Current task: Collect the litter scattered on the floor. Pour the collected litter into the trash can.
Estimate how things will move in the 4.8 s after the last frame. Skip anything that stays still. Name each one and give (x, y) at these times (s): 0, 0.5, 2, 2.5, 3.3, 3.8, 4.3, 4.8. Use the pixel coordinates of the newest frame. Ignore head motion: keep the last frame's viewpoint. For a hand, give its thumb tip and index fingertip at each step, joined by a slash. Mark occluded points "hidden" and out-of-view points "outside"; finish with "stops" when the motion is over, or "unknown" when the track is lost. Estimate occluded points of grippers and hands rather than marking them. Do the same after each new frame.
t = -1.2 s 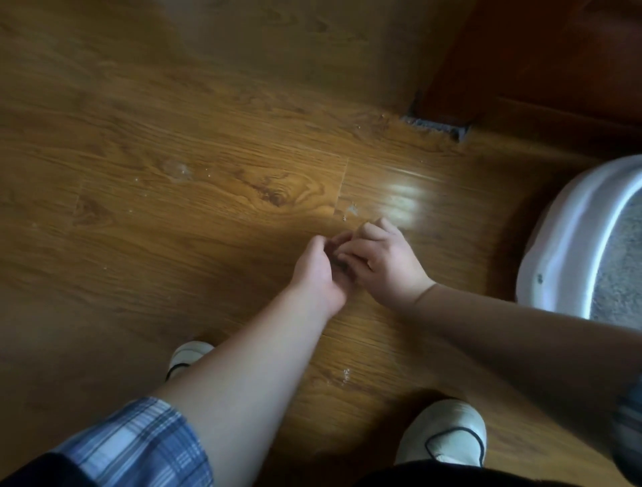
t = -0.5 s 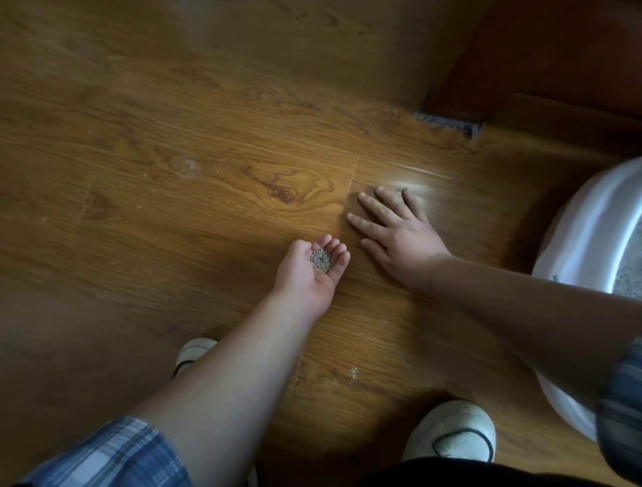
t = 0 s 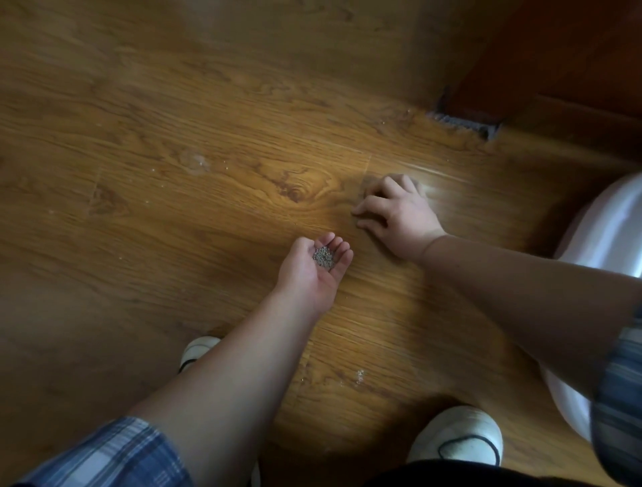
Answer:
handful of gray cat litter pellets: (322, 257) (326, 250) (318, 256) (325, 236) hidden hidden hidden hidden
left hand: (320, 242)/(335, 237) (324, 239)/(341, 233) (316, 243)/(330, 235) (324, 226)/(336, 217) unknown
right hand: (359, 223)/(358, 210) (359, 205)/(365, 202) (356, 219)/(360, 212) (374, 177)/(375, 172) unknown

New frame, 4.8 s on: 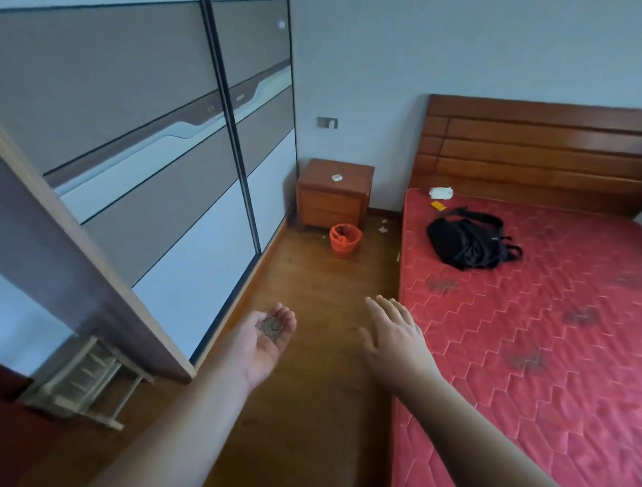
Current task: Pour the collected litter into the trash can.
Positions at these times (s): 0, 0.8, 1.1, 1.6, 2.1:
handful of gray cat litter pellets: (270, 327) (290, 176) (314, 160) (341, 156) (342, 177)
left hand: (271, 314)/(283, 309) (289, 171)/(296, 168) (314, 156)/(321, 153) (339, 152)/(345, 152) (343, 174)/(345, 178)
right hand: (362, 324)/(369, 292) (327, 174)/(335, 164) (349, 159)/(356, 153) (368, 153)/(371, 151) (363, 174)/(365, 174)

